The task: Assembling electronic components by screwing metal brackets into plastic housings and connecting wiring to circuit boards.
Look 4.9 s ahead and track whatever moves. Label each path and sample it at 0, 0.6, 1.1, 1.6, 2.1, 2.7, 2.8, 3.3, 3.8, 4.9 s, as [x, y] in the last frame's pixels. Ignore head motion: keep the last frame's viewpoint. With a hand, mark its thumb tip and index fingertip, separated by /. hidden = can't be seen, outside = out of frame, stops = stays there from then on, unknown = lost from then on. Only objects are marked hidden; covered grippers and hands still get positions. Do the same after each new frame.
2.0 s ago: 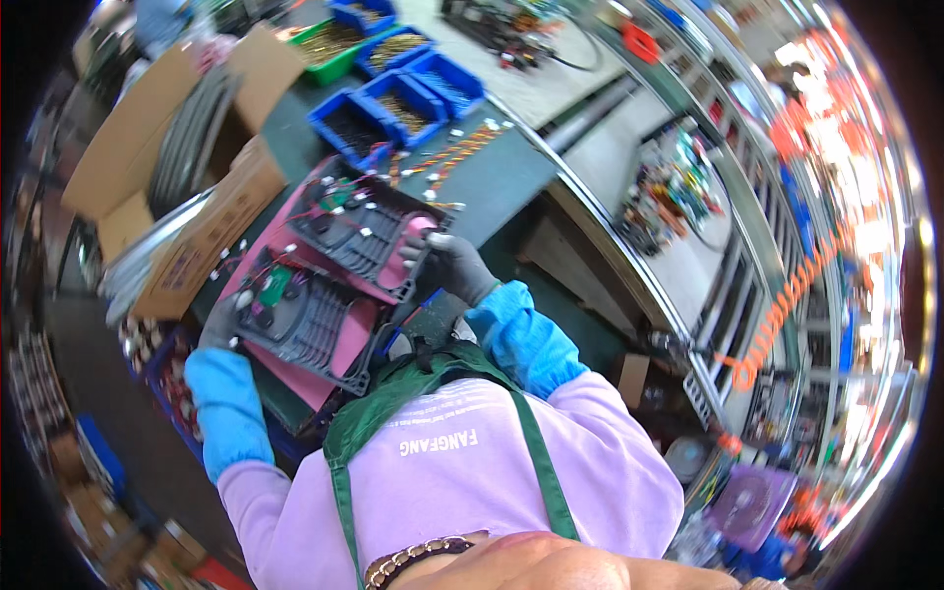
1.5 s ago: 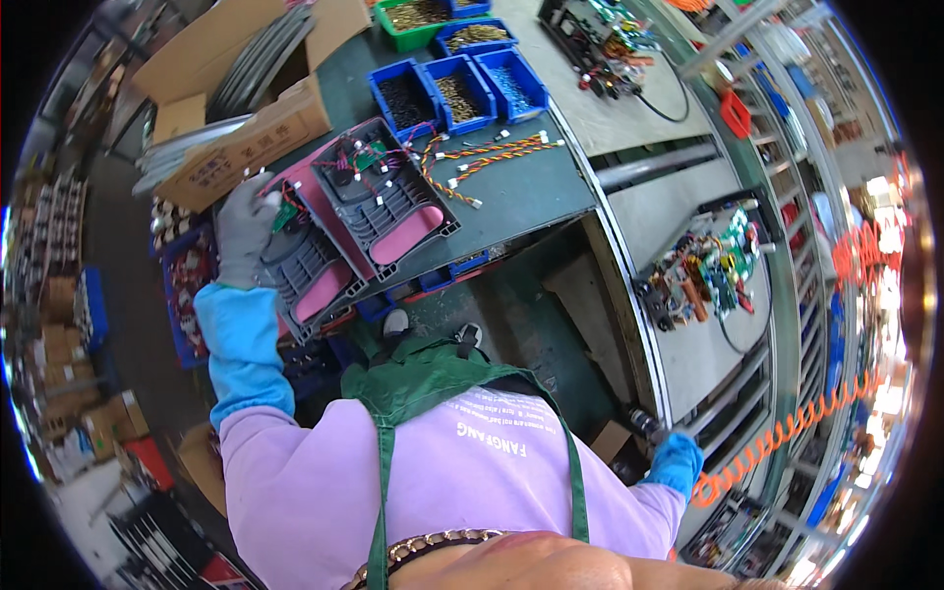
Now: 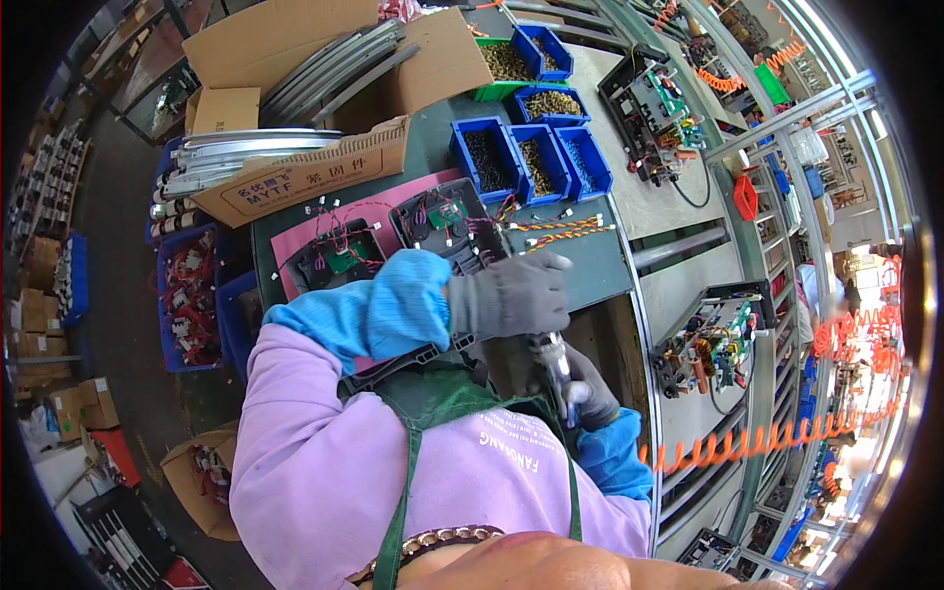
silver pneumatic screwdriver: [550, 355] [573, 367] [582, 344] [543, 357] [539, 380] [534, 356] [528, 351] [502, 335] [487, 348] [508, 344]
left hand: [544, 311]/[551, 310] [480, 169]/[482, 169] [516, 177]/[518, 179] [462, 195]/[476, 205] [478, 214]/[475, 224] [372, 187]/[371, 180] [367, 180]/[363, 174] [210, 149]/[209, 147] [194, 148]/[197, 135] [188, 154]/[191, 139]
right hand: [566, 402]/[532, 352] [601, 395]/[567, 376] [573, 397]/[581, 330] [522, 384]/[539, 298] [527, 393]/[531, 308] [547, 380]/[543, 306] [546, 375]/[541, 303] [536, 372]/[545, 313] [529, 374]/[538, 317] [541, 369]/[548, 319]

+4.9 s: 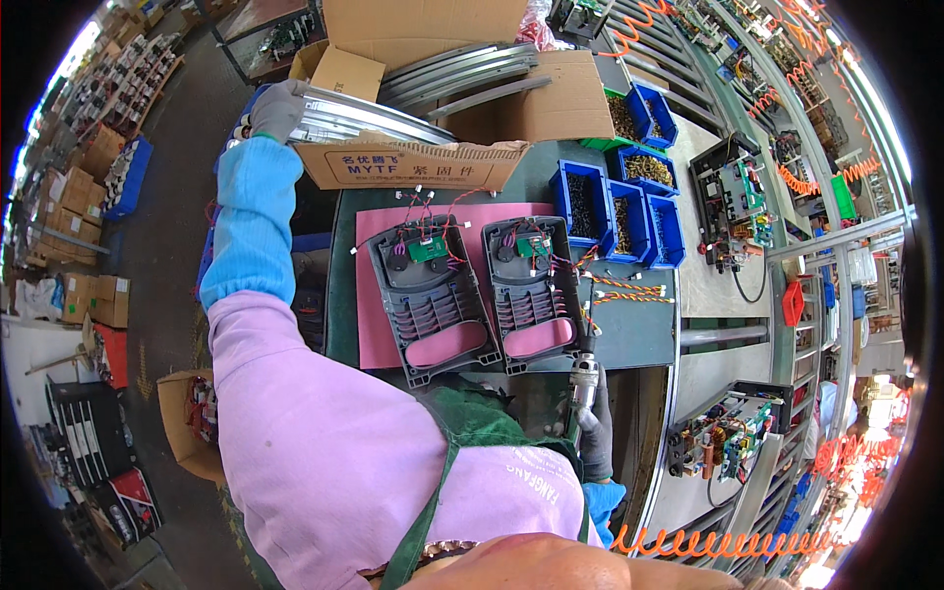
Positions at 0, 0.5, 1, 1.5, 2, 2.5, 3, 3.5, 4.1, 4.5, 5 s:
silver pneumatic screwdriver: [584, 381] [579, 374] [581, 384] [583, 396] [581, 399] [582, 403] [588, 407] [593, 407] [594, 408] [592, 402] [586, 396]
long metal bracket: [372, 115] [405, 90] [353, 90] [364, 53] [509, 158] [517, 179] [595, 192] [452, 200] [481, 191] [544, 209] [479, 170]
left hand: [296, 102]/[302, 88] [366, 46]/[367, 33] [281, 32]/[280, 20] outside [486, 42]/[511, 26] [517, 108]/[538, 95] [546, 239]/[556, 221] [421, 173]/[423, 164] [466, 151]/[497, 137] [575, 175]/[575, 133] [500, 172]/[498, 166]
right hand: [582, 412]/[595, 369] [580, 408]/[592, 360] [583, 414]/[593, 368] [584, 427]/[594, 380] [581, 435]/[590, 384] [582, 438]/[594, 386] [587, 442]/[597, 391] [592, 438]/[602, 393] [596, 440]/[600, 392] [594, 436]/[597, 386] [587, 428]/[593, 379]

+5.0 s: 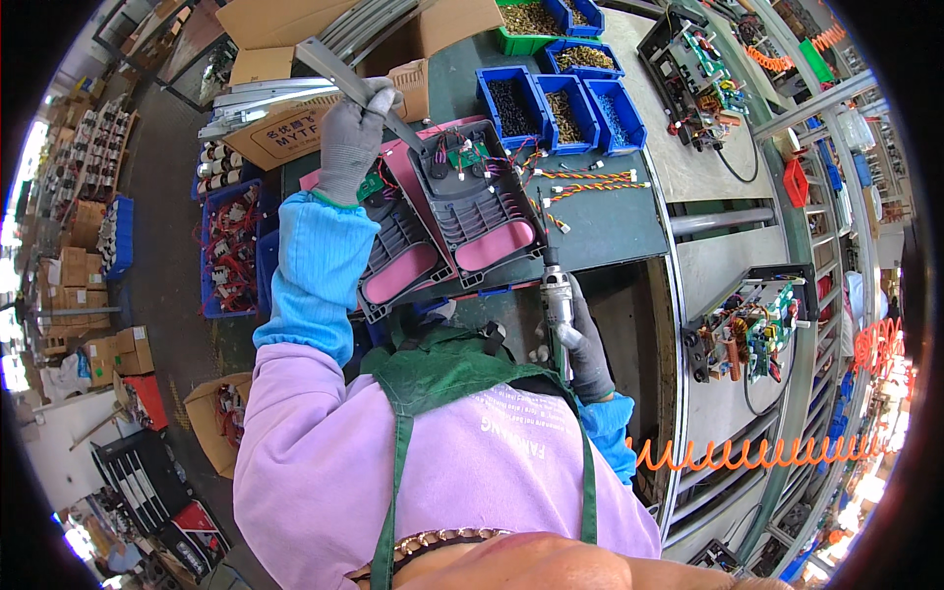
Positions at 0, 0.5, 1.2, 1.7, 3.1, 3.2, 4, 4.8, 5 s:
silver pneumatic screwdriver: [558, 296] [537, 290] [476, 242] [461, 234] [453, 233] [454, 232] [481, 246] [572, 299] [563, 284]
long metal bracket: [369, 97] [378, 94] [381, 81] [366, 81] [381, 81] [382, 80] [389, 90] [391, 70] [391, 70]
left hand: [387, 91]/[390, 88] [397, 93]/[397, 89] [416, 132]/[410, 130] [409, 128]/[406, 129] [415, 135]/[410, 137] [416, 136]/[410, 138] [421, 144]/[407, 138] [504, 106]/[504, 103] [533, 103]/[531, 97]
right hand: [561, 331]/[567, 280] [539, 326]/[549, 269] [465, 273]/[486, 218] [448, 261]/[470, 215] [443, 263]/[458, 209] [443, 263]/[458, 209] [465, 278]/[484, 227] [585, 327]/[564, 302] [568, 324]/[575, 268]

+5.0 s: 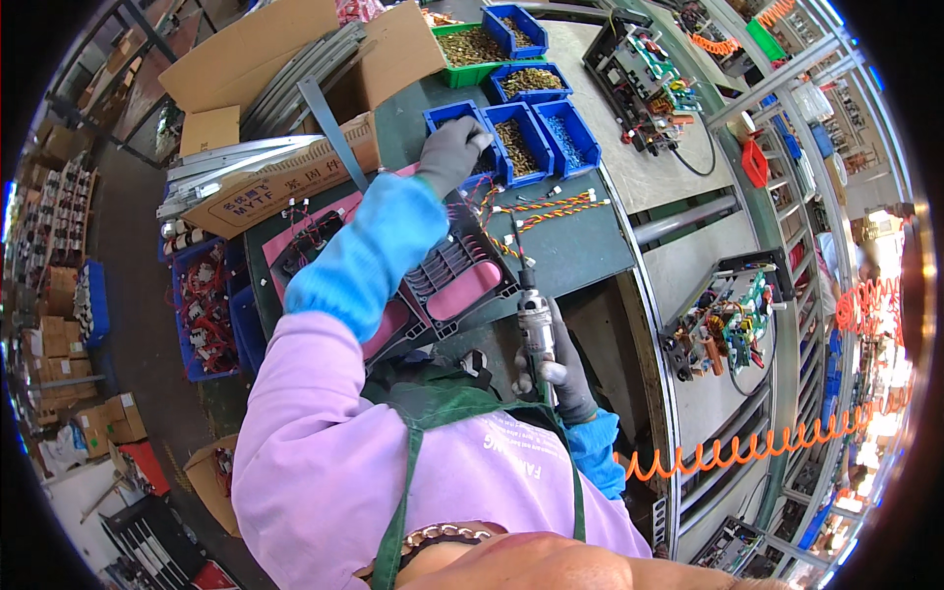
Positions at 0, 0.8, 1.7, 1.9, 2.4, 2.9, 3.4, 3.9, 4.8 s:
silver pneumatic screwdriver: [535, 323] [512, 320] [506, 323] [502, 326] [492, 294] [515, 297] [560, 312] [571, 329] [530, 312]
long metal bracket: hidden hidden hidden hidden [314, 97] [285, 34] [253, 154] [437, 106] [422, 95]
left hand: [485, 138]/[482, 132] [465, 183]/[474, 202] [460, 184]/[460, 206] [452, 197]/[452, 212] [291, 125]/[288, 117] [284, 62]/[274, 64] [281, 151]/[276, 106] [456, 147]/[444, 129] [434, 127]/[431, 108]
right hand: [545, 365]/[545, 302] [506, 372]/[524, 291] [498, 377]/[517, 294] [513, 379]/[505, 295] [493, 346]/[505, 268] [513, 342]/[532, 276] [561, 358]/[570, 291] [573, 377]/[579, 307] [533, 357]/[537, 290]

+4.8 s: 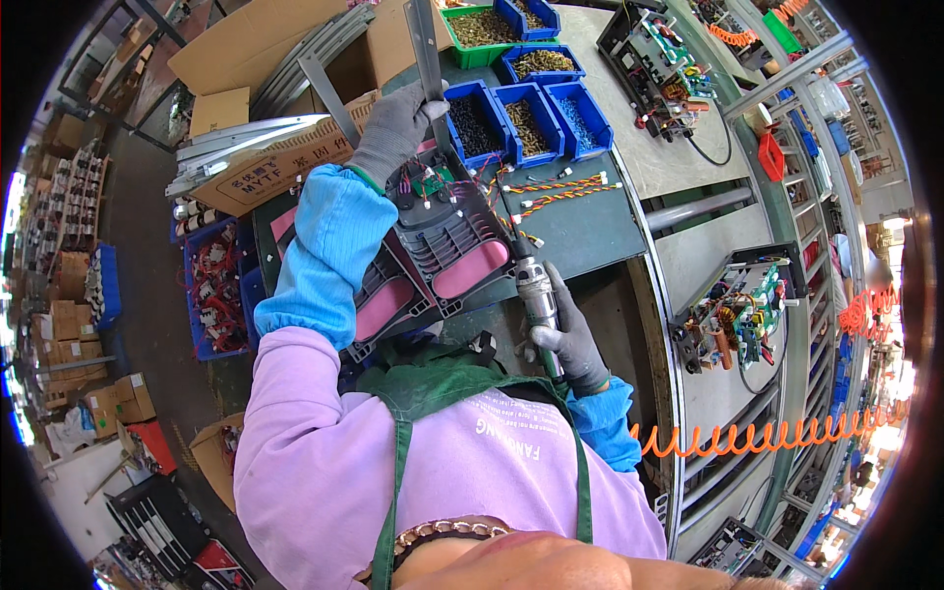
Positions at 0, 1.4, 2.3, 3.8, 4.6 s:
silver pneumatic screwdriver: [535, 292] hidden [477, 226] stops
long metal bracket: [429, 74] [410, 78] [409, 75] [396, 76] [402, 80]
left hand: [442, 105]/[439, 86] [436, 138]/[425, 136] [431, 139]/[424, 137] [427, 139]/[411, 137] [426, 145]/[408, 136]

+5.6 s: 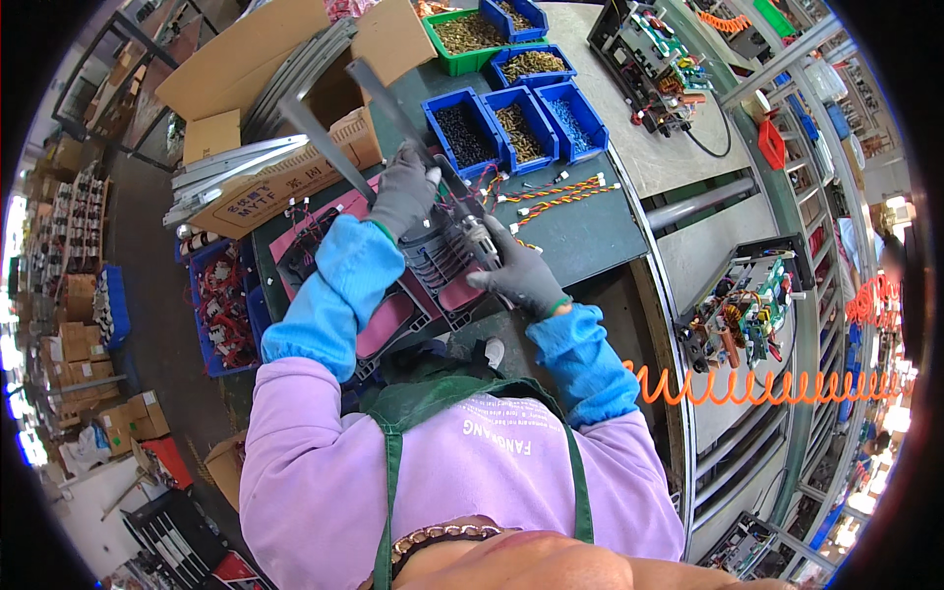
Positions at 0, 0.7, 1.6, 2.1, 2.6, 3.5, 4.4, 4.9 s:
black plastic housing with circuit board: [438, 248] [454, 244] [462, 243] [462, 243] [442, 241] [429, 237] stops
silver pneumatic screwdriver: [481, 245] [565, 316] [593, 350] [559, 330] [475, 333] [398, 311] [424, 324] [429, 331]
long metal bracket: hidden hidden hidden hidden hidden [253, 152] [269, 126] [152, 158]
left hand: [429, 174]/[405, 156] [443, 211]/[440, 184] [471, 119]/[461, 117] [484, 203]/[495, 201] [386, 219]/[400, 222] [209, 165]/[210, 161] [227, 122]/[229, 116] unknown
right hand: [473, 286]/[492, 222] [587, 346]/[560, 305] [609, 393]/[601, 326] [560, 386]/[571, 294] [487, 390]/[481, 296] [383, 365]/[428, 274] [412, 378]/[448, 289] [423, 384]/[454, 295]

